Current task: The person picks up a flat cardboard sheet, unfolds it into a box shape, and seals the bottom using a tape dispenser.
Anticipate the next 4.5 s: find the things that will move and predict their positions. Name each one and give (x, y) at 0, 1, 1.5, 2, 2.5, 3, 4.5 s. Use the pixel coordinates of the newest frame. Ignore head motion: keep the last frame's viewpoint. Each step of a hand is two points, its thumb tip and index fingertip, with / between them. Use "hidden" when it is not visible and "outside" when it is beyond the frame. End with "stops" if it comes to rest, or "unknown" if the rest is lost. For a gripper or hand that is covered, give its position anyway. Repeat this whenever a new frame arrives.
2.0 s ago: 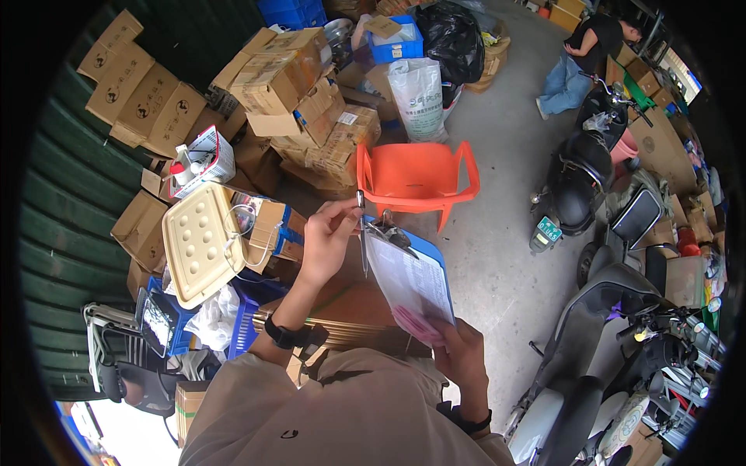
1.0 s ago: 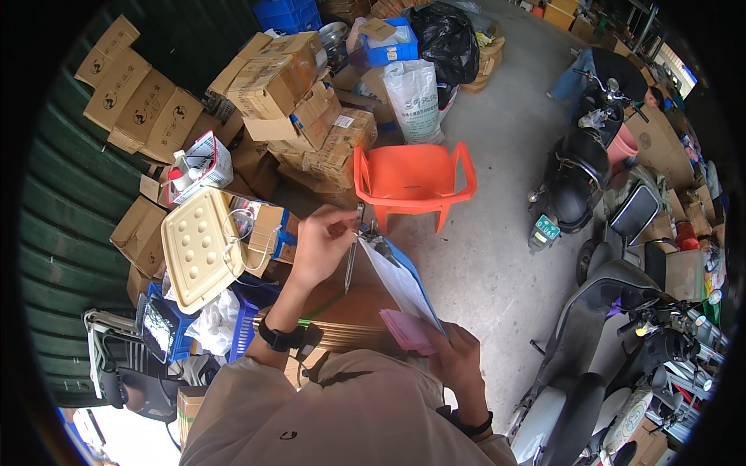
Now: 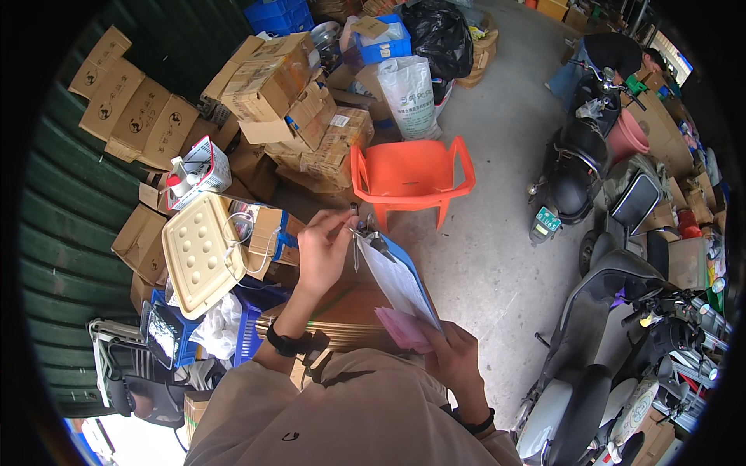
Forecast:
blue clipboard with papers and pink slips: (399, 283) (402, 281) (401, 280) (428, 284) (514, 310) (488, 296) (565, 327)
pen: (356, 240) (358, 247) (356, 240) (383, 243) hidden hidden (560, 294)
strapped bundle of flat cardboard: (346, 324) (346, 324) (346, 324) (346, 324) (342, 327) (341, 295) (475, 261)
left hand: (353, 222)/(350, 211) (353, 226)/(356, 215) (347, 223)/(352, 200) (359, 258)/(358, 215) (341, 349)/(340, 312) (345, 315)/(352, 278) (422, 296)/(421, 254)
right hand: (433, 339)/(421, 323) (430, 338)/(423, 321) (433, 337)/(423, 319) (455, 322)/(460, 302) (529, 323)/(543, 310) (504, 316)/(517, 306) (564, 343)/(565, 344)

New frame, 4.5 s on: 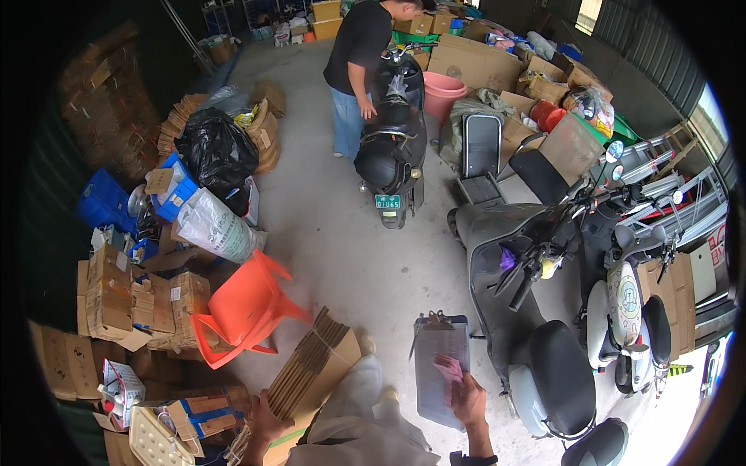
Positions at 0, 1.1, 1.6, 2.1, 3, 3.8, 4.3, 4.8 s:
blue clipboard with papers and pink slips: (442, 368) (361, 150) (327, 108) (313, 61) (330, 35) (330, 24) (336, 18) (346, 13)
pen: (414, 343) (338, 142) (306, 107) (297, 58) (321, 34) (322, 23) (331, 16) (342, 12)
strapped bundle of flat cardboard: (305, 375) (288, 201) (267, 154) (271, 110) (295, 61) (300, 46) (307, 33) (317, 21)
left hand: (291, 422)/(266, 392) (279, 237)/(252, 225) (267, 171)/(243, 166) (265, 117)/(254, 111) (287, 69)/(276, 67) (295, 48)/(287, 45) (300, 34)/(295, 32) (311, 22)/(308, 21)
right hand: (451, 382)/(454, 381) (374, 159)/(377, 156) (336, 106)/(339, 105) (319, 61)/(320, 60) (333, 35)/(335, 36) (333, 23)/(335, 24) (339, 17)/(340, 17) (348, 12)/(349, 13)

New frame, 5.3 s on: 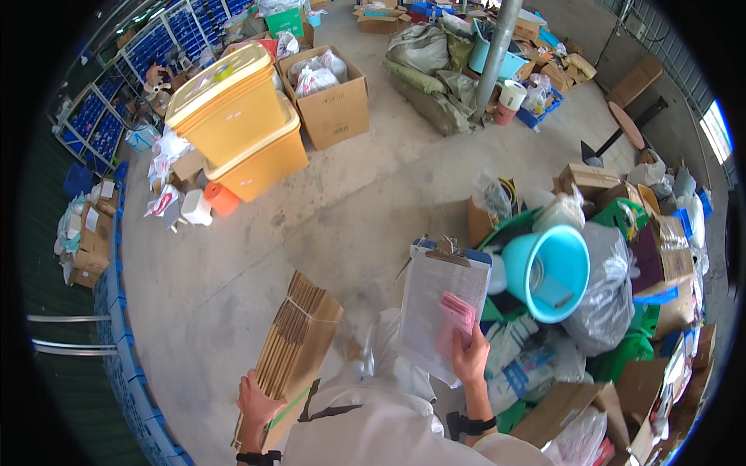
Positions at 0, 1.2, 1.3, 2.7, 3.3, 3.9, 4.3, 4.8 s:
blue clipboard with papers and pink slips: (443, 309) (484, 62) (484, 57) (383, 2) outside outside outside outside
pen: (406, 264) (460, 52) (451, 45) (369, 1) outside outside outside outside
strapped bundle of flat cardboard: (293, 353) (411, 89) (412, 79) (349, 31) (335, 20) (331, 1) outside outside
left hand: (282, 399)/(253, 370) (408, 100)/(387, 89) (412, 90)/(390, 81) (355, 28)/(338, 28) (332, 19)/(319, 19) (329, 0)/outside outside outside
right hand: (457, 333)/(464, 322) (494, 64)/(496, 64) (493, 61)/(494, 61) (389, 2)/(390, 2) outside outside outside outside

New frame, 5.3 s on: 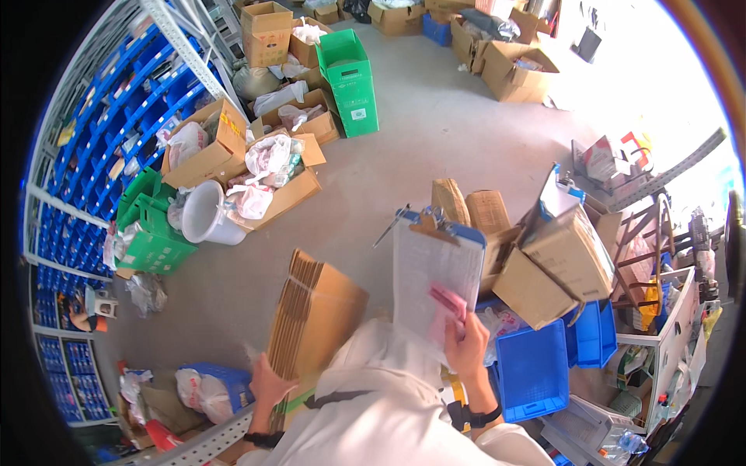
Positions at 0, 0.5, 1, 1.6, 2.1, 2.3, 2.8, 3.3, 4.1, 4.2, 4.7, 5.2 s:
blue clipboard with papers and pink slips: (436, 284) (464, 110) (491, 57) (471, 13) outside outside outside outside outside outside outside outside
pen: (387, 231) (432, 76) (467, 39) (450, 5) outside outside outside outside outside outside outside outside
strapped bundle of flat cardboard: (310, 326) (337, 151) (386, 79) (413, 41) (380, 21) (365, 15) (326, 11) (294, 6) outside outside outside outside
left hand: (295, 384)/(262, 356) (316, 205)/(288, 178) (368, 104)/(350, 87) (410, 55)/(386, 51) (392, 28)/(369, 28) (376, 19)/(357, 20) (331, 10)/(316, 12) (302, 3)/(291, 6) outside/(270, 2) outside/(269, 1) outside outside
right hand: (450, 323)/(454, 316) (473, 130)/(477, 129) (498, 66)/(501, 65) (479, 17)/(480, 17) outside outside outside outside outside outside outside outside

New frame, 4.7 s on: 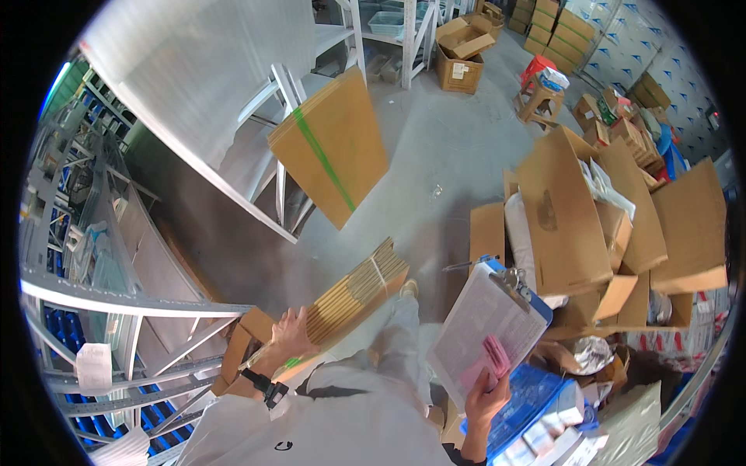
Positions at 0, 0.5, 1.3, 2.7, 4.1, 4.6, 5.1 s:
blue clipboard with papers and pink slips: (491, 330) (518, 168) (496, 87) (454, 35) (500, 34) (528, 43) (546, 44)
pen: (459, 266) (483, 135) (468, 78) (421, 37) (487, 30) (522, 35) (550, 40)
strapped bundle of flat cardboard: (344, 305) (375, 173) (339, 122) (340, 108) hidden hidden hidden
flat cardboard sheet with green stripe: hidden hidden hidden (330, 101) (430, 29) outside outside
left hand: (321, 344)/(307, 305) (350, 213)/(332, 181) (350, 135)/(334, 122) (367, 83)/(363, 87) (415, 24)/(409, 27) outside unknown
right hand: (490, 363)/(496, 359) (526, 206)/(530, 199) (514, 99)/(517, 95) (463, 29)/(461, 27) (511, 41)/(514, 42) (539, 53)/(541, 56) (554, 52)/(557, 55)

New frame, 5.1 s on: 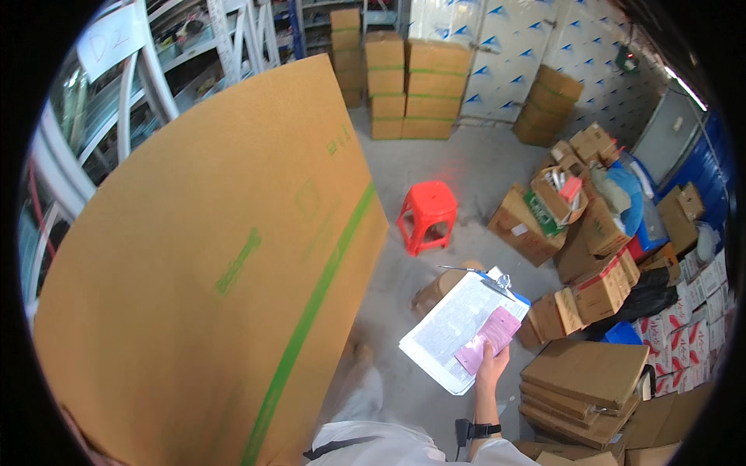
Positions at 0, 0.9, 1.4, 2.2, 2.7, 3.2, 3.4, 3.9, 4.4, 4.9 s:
blue clipboard with papers and pink slips: (465, 330) (445, 166) (429, 98) (423, 56) (424, 57) (406, 41) (405, 39) (405, 39) hidden hidden
pen: (457, 268) (446, 121) (431, 69) (427, 45) (428, 50) hidden hidden hidden hidden hidden
flat cardboard sheet with green stripe: (249, 353) (327, 149) (347, 114) (371, 115) (362, 95) (349, 91) (349, 84) (347, 89) (336, 103) (331, 104)
right hand: (488, 339)/(494, 330) (459, 177)/(459, 176) (441, 101)/(441, 103) (434, 56)/(437, 57) (433, 59)/(441, 59) (418, 45)/(417, 48) (376, 76)/(376, 82) (349, 94)/(350, 99) (343, 95)/(344, 99) (333, 86)/(333, 90)

